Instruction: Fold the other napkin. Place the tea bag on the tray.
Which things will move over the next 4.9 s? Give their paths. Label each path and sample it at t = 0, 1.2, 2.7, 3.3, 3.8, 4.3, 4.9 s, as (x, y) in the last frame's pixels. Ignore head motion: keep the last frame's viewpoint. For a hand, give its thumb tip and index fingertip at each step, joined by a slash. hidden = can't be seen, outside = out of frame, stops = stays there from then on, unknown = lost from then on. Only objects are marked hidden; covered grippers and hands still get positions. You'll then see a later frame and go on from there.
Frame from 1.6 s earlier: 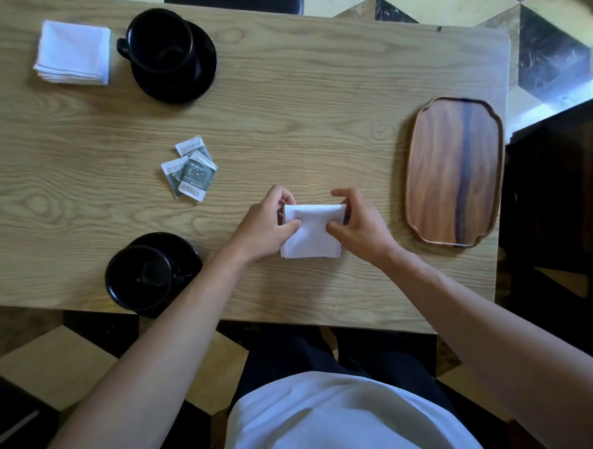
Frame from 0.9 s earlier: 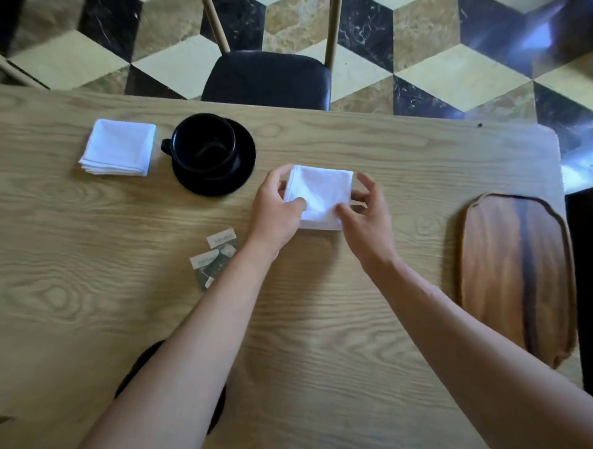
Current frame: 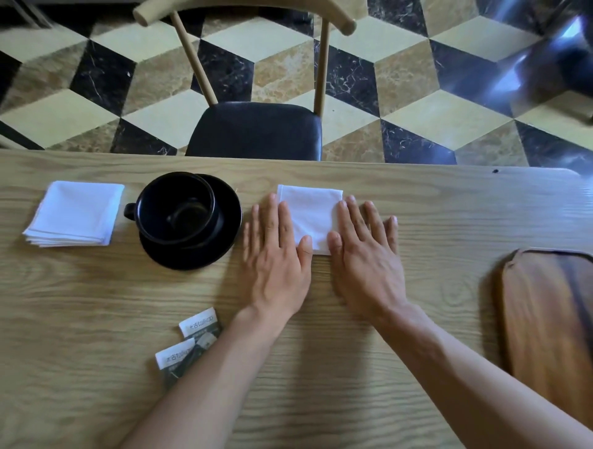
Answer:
folded white napkin: (310, 218) (314, 230) (314, 228) (326, 381) outside outside outside
left hand: (303, 236)/(277, 203) (301, 284)/(276, 239) (286, 247)/(282, 247) (315, 372)/(311, 372) outside outside outside
right hand: (337, 232)/(346, 201) (346, 291)/(363, 243) (343, 248)/(349, 261) (350, 429)/(347, 370) outside outside outside

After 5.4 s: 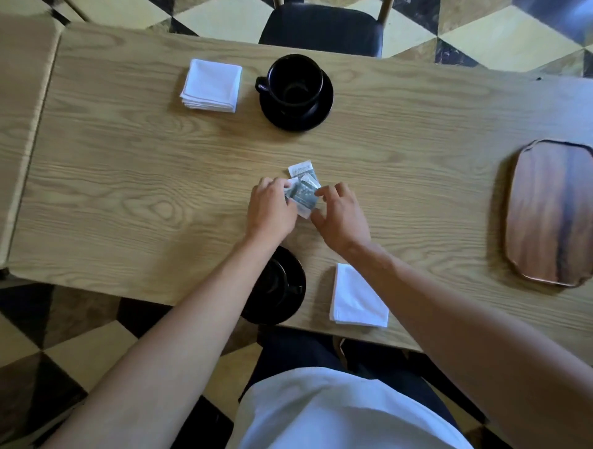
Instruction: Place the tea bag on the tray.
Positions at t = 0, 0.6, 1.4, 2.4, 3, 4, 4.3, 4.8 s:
green and white tea bag: (303, 198) (316, 203) (350, 210) outside outside outside outside (586, 185)
green and white tea bag: (289, 188) (288, 200) (307, 209) outside outside outside outside (574, 238)
left hand: (285, 200)/(286, 186) (286, 202)/(284, 193) (311, 200)/(313, 199) outside outside outside outside (557, 246)/(559, 246)
right hand: (316, 212)/(321, 193) (312, 208)/(324, 213) (352, 209)/(357, 207) outside outside outside outside (565, 177)/(577, 175)

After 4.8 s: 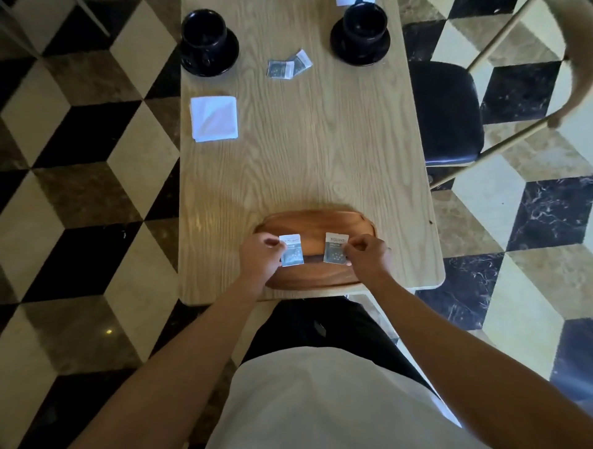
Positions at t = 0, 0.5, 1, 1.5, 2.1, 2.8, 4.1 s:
green and white tea bag: (300, 62) (300, 62) (300, 62) (300, 62) (300, 62) (310, 78) (332, 246)
green and white tea bag: (281, 69) (281, 69) (281, 69) (281, 69) (281, 69) (285, 92) (293, 250)
left hand: (283, 244)/(283, 245) (283, 240)/(277, 242) (301, 256)/(297, 236) (283, 144)/(279, 140) (279, 77)/(278, 58) (280, 86)/(278, 95) (285, 245)/(285, 242)
right hand: (343, 244)/(346, 247) (344, 244)/(347, 241) (331, 248)/(334, 231) (322, 152)/(322, 144) (306, 61)/(312, 61) (315, 80)/(314, 72) (339, 241)/(342, 238)

